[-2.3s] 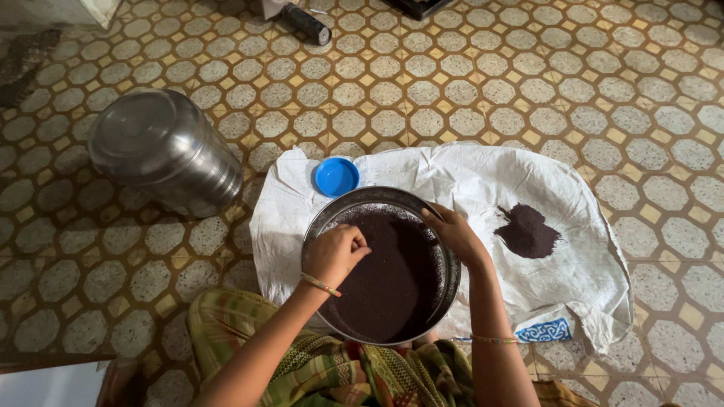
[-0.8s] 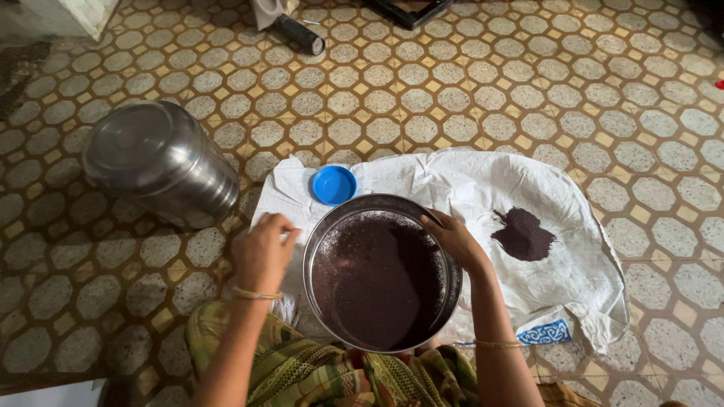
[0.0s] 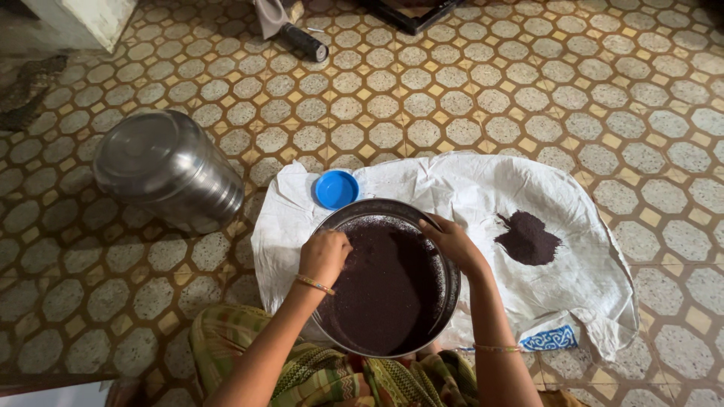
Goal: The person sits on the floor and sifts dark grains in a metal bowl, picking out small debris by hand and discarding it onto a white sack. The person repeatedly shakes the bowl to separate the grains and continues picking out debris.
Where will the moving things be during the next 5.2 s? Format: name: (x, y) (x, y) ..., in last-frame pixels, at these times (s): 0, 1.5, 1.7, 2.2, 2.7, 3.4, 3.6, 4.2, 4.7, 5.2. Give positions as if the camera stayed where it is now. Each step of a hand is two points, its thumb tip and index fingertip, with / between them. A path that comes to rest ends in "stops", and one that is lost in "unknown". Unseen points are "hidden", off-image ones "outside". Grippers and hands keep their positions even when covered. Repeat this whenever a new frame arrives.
left hand: (351, 247)/(345, 252) (354, 247)/(354, 243) (354, 249)/(357, 243) (353, 246)/(357, 242) (278, 224)/(280, 218) (353, 226)/(355, 230) (356, 227)/(356, 231) (350, 217)/(343, 218) (373, 251)/(364, 252) (350, 234)/(341, 236)

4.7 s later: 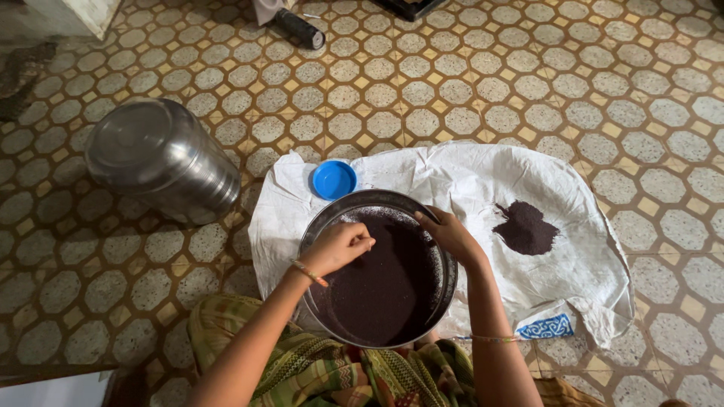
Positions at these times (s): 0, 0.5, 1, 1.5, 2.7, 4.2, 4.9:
left hand: (370, 242)/(361, 243) (347, 225)/(338, 227) (347, 236)/(343, 236) (337, 218)/(334, 220) (378, 299)/(374, 294) (365, 280)/(360, 275) (363, 267)/(356, 267)

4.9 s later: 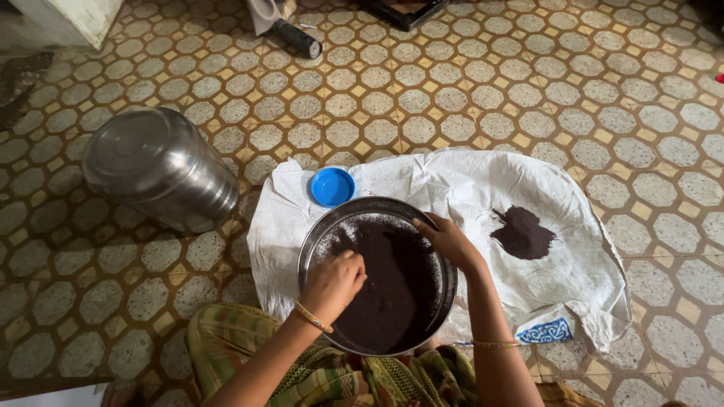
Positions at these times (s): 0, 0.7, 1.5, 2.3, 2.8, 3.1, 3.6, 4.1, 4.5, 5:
left hand: (363, 273)/(356, 273) (368, 281)/(367, 280) (370, 278)/(364, 274) (370, 278)/(364, 277) (332, 246)/(325, 245) (255, 230)/(249, 231) (359, 240)/(353, 234) (342, 243)/(345, 240) (331, 234)/(333, 238) (329, 231)/(332, 228)

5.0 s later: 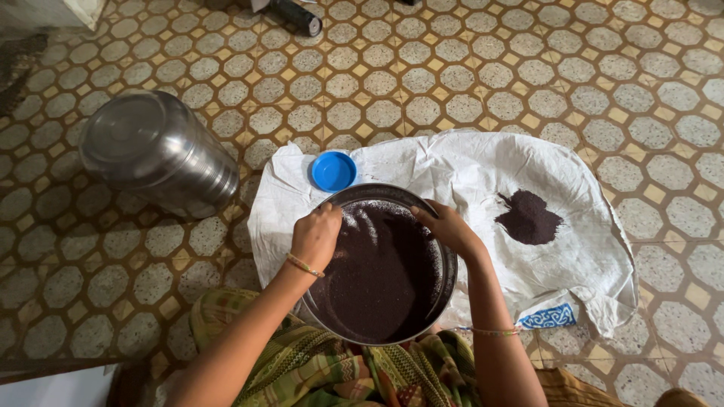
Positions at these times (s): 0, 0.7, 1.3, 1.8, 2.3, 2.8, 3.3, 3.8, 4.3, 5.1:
left hand: (328, 217)/(330, 215) (330, 219)/(333, 223) (328, 222)/(328, 222) (362, 266)/(371, 259) (353, 269)/(351, 268) (354, 270)/(347, 268) (382, 308)/(375, 305) (375, 297)/(370, 298) (376, 295)/(367, 291) (364, 296)/(360, 299)

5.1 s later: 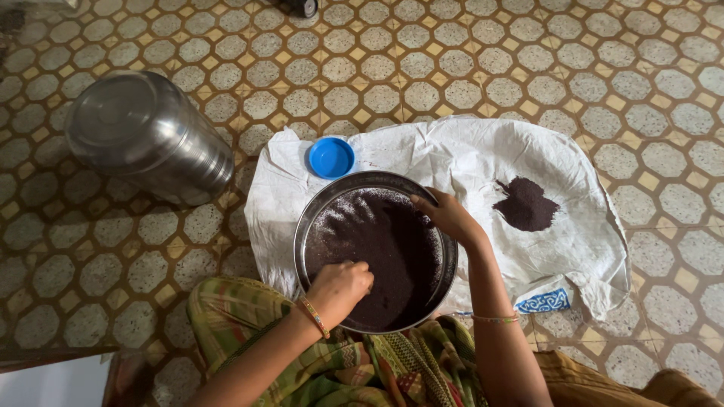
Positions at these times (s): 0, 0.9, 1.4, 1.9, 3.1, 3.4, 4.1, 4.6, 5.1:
left hand: (365, 283)/(361, 286) (357, 254)/(354, 248) (353, 256)/(354, 240) (294, 234)/(287, 221) (331, 248)/(331, 250) (321, 243)/(311, 245) (328, 243)/(326, 251) (319, 242)/(321, 239) (315, 248)/(318, 248)

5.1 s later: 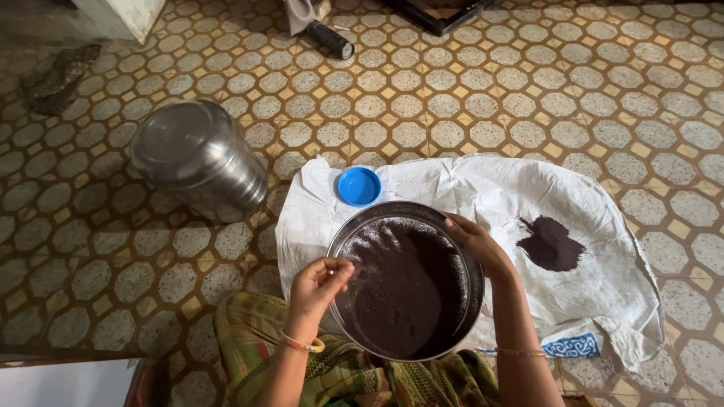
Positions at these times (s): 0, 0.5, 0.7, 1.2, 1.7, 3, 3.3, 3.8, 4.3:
round metal sieve with dark grains: (405, 282) (401, 256) (408, 227) (391, 258) (398, 236) (386, 255) stops
left hand: (350, 267)/(350, 267) (289, 264)/(294, 256) (285, 269)/(302, 255) (282, 260)/(300, 250) (336, 251)/(321, 232) (403, 273)/(400, 269) (409, 281)/(405, 274) (412, 275)/(410, 267) (305, 227)/(293, 213)
right hand: (448, 221)/(440, 215) (461, 217)/(457, 201) (471, 212)/(467, 197) (456, 219)/(452, 205) (459, 218)/(455, 203) (445, 217)/(440, 203) stops

